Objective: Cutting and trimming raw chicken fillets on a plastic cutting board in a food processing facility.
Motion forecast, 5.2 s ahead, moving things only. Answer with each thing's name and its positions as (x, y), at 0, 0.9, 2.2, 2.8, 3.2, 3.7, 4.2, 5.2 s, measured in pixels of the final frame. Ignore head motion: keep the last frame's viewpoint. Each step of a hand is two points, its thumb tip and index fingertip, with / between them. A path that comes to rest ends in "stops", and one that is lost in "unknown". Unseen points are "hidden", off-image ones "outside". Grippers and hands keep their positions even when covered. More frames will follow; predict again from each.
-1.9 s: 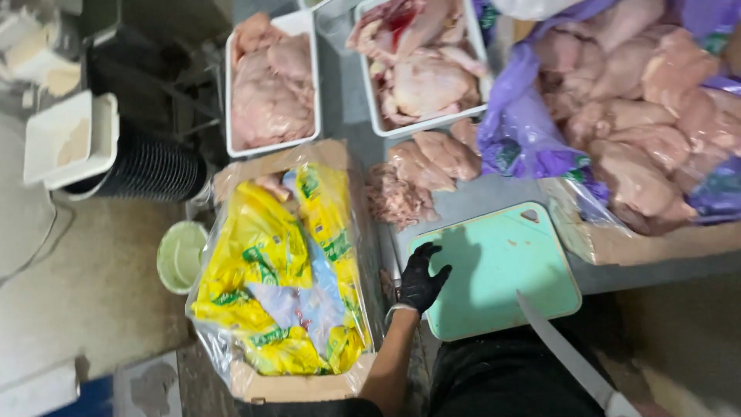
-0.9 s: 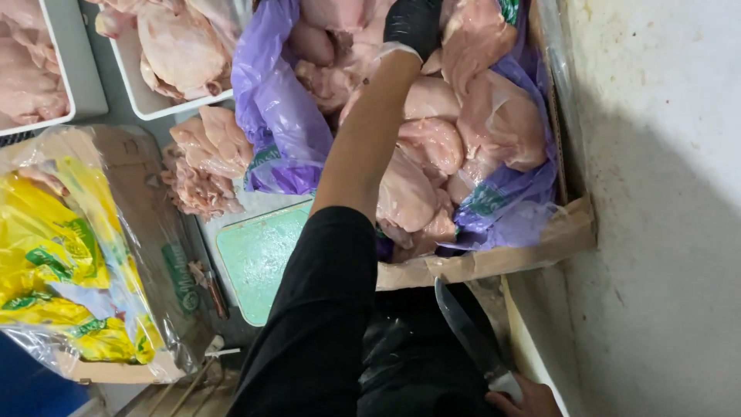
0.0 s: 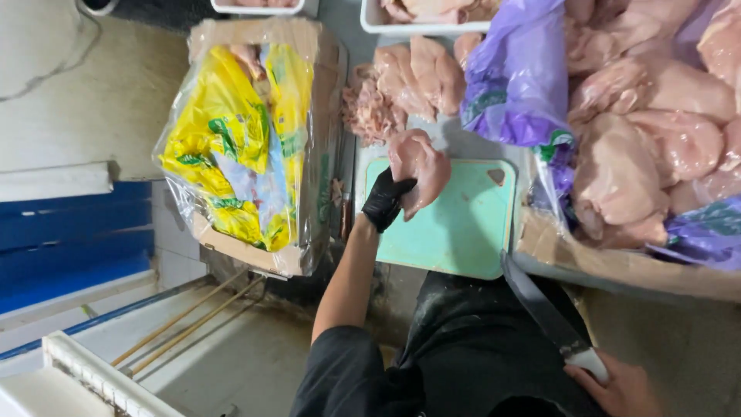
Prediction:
white-handled knife: (558, 327) (511, 303) (400, 230) (471, 290) (455, 243) (440, 230) (495, 257) (497, 246)
large chicken breast fillet: (419, 169) (410, 188) (407, 190) (404, 192) stops
narrow chicken tenderloin: hidden hidden hidden (469, 188) (469, 188) (469, 188) (469, 188) (461, 207)
left hand: (417, 178)/(417, 168) (409, 184)/(408, 179) (394, 203)/(394, 195) (412, 189)/(411, 174) (403, 200)/(403, 198) (400, 201)/(405, 199) (394, 146)/(393, 125) (466, 214)/(447, 188)
right hand: (574, 368)/(577, 357) (520, 342)/(527, 332) (411, 248)/(425, 256) (488, 313)/(497, 322) (473, 272)/(479, 275) (451, 248)/(460, 260) (507, 290)/(516, 302) (509, 280)/(519, 291)

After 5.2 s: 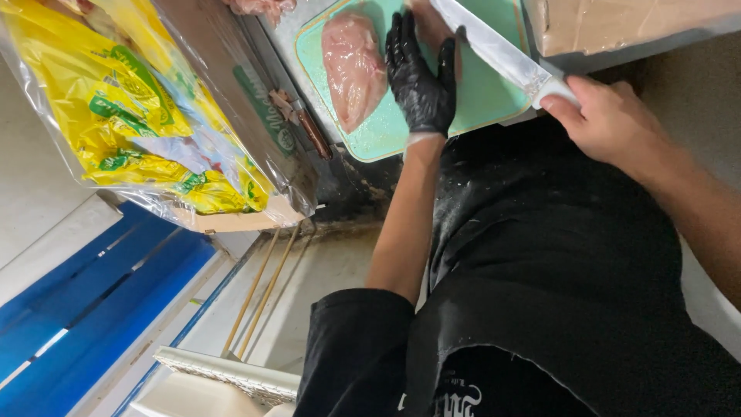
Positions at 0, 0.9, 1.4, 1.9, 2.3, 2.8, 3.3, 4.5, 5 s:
white-handled knife: (514, 64) (494, 37) (508, 59) (524, 78) (548, 98) (530, 89) (525, 94) (576, 106) (545, 122)
narrow chicken tenderloin: (438, 35) (441, 11) (451, 7) (455, 8) (455, 15) (456, 27) (456, 23) (458, 21) outside
left hand: (450, 42)/(406, 17) (456, 16)/outside (468, 13)/outside (466, 18)/outside (444, 24)/outside (442, 41)/(435, 24) (446, 36)/(440, 23) (459, 28)/(442, 17) outside
right hand: (548, 105)/(567, 111) (516, 78)/(534, 84) (536, 101)/(556, 111) (558, 122)/(577, 123) (589, 143)/(616, 137) (570, 138)/(596, 139) (559, 139)/(585, 138) (610, 173)/(639, 176) unknown

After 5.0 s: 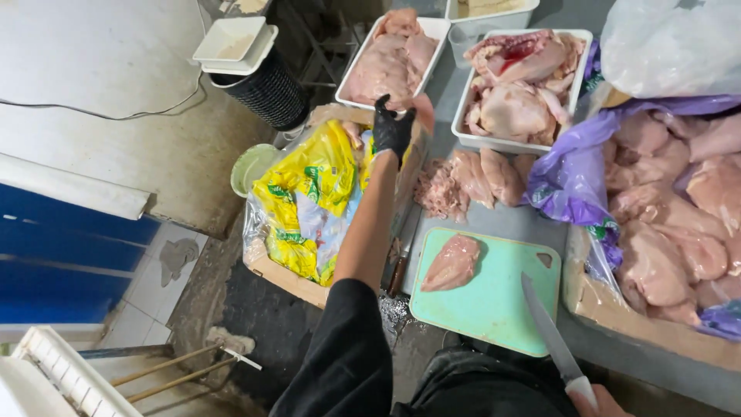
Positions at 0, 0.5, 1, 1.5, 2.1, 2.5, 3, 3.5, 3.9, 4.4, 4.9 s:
white-handled knife: (564, 351) (544, 352) (552, 352) (524, 331) (511, 346) (499, 350) (510, 319) (502, 340) (497, 328) (492, 330) (478, 324)
large chicken breast fillet: (453, 263) (454, 255) (482, 273) (480, 281) (491, 292) (486, 294) (490, 293) (482, 299) stops
left hand: (413, 109)/(388, 96) (460, 253)/(470, 234) (493, 285)/(489, 254) (487, 280)/(501, 264) (496, 301)/(512, 283) (492, 307)/(506, 287) (496, 304)/(512, 287) (488, 314)/(505, 299) (491, 318)/(507, 301) (491, 315)/(505, 296) (490, 325)/(507, 304)

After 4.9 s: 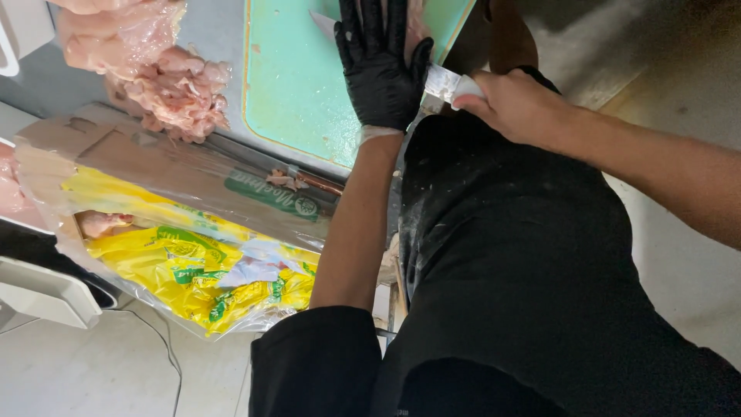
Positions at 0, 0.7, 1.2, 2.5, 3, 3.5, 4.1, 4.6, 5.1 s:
white-handled knife: (421, 76) (431, 178) (449, 86) (465, 53) (438, 38) (434, 46) (418, 66) (429, 88) (428, 121)
large chicken breast fillet: (391, 32) (397, 25) (385, 43) (382, 35) (384, 33) (385, 40) (385, 41) (393, 49) (394, 46)
small rounded chicken slice: hidden outside (250, 109) (277, 93) stops
left hand: (428, 39)/outside (388, 19)/outside (234, 119)/(229, 116) (414, 53)/(390, 2) (415, 49)/outside (418, 48)/outside (419, 47)/(382, 2) (426, 51)/(391, 9) (433, 48)/(386, 4)
right hand: (456, 102)/(483, 103) (478, 181)/(493, 181) (493, 119)/(499, 121) (494, 92)/(503, 109) (472, 80)/(476, 92) (463, 81)/(481, 92) (435, 89)/(453, 93) (457, 110)/(482, 106) (459, 145)/(475, 141)

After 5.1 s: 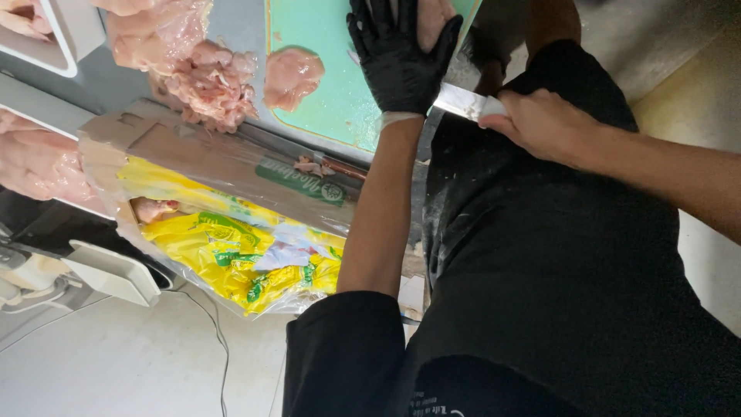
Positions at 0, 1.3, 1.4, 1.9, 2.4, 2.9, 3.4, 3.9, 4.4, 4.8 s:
white-handled knife: (452, 100) (431, 112) (440, 98) (492, 16) (493, 33) (478, 54) (459, 67) (435, 76) (472, 164) (477, 64)
large chicken breast fillet: (415, 23) (400, 38) (400, 38) (407, 16) (410, 17) (412, 14) (410, 11) (405, 11) (416, 16) (406, 42)
thin chicken slice: hidden (270, 112) (256, 108) (268, 71) stops
thin chicken slice: hidden hidden hidden hidden hidden hidden hidden hidden outside (309, 51)
left hand: (457, 22)/outside (249, 141)/(249, 119) (261, 139)/(251, 112) (438, 26)/outside (449, 30)/outside (456, 30)/outside (465, 35)/outside (465, 37)/outside (401, 0)/outside (302, 55)/(305, 63)
right hand: (484, 123)/(503, 118) (472, 127)/(494, 113) (489, 116)/(508, 113) (529, 60)/(535, 69) (530, 67)/(551, 79) (517, 86)/(535, 90) (488, 92)/(505, 93) (458, 100)/(481, 108) (525, 171)/(539, 181) (523, 91)/(531, 106)

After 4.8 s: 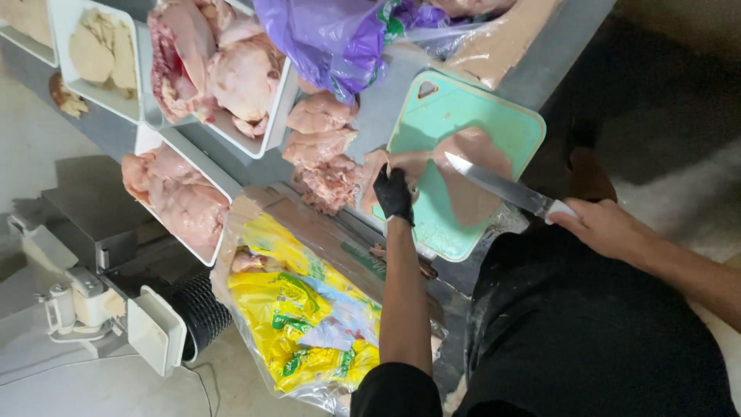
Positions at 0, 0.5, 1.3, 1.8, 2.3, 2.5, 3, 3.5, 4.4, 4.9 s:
white-handled knife: (521, 195) (519, 166) (534, 152) (528, 161) (522, 173) (509, 173) (500, 180) (497, 192) (545, 198) (462, 184)
large chicken breast fillet: (472, 174) (472, 174) (479, 159) (475, 161) (473, 160) (472, 164) (472, 162) (478, 164) (480, 169) (480, 169)
thin chicken slice: (405, 169) (383, 182) stops
left hand: (397, 172)/(399, 176) (435, 180)/(412, 155) (504, 168)/(480, 133) (508, 168)/(480, 133) (505, 165)/(481, 133) (507, 169)/(479, 135) (510, 169)/(481, 134) (513, 171)/(486, 136) (430, 183)/(428, 172) (427, 171)/(425, 167)
right hand: (555, 217)/(563, 229) (546, 191)/(555, 211) (562, 180)/(564, 197) (557, 184)/(563, 201) (553, 192)/(560, 203) (524, 186)/(546, 201) (517, 196)/(537, 207) (513, 202)/(519, 210) (581, 218)/(585, 225) (477, 197)/(504, 208)

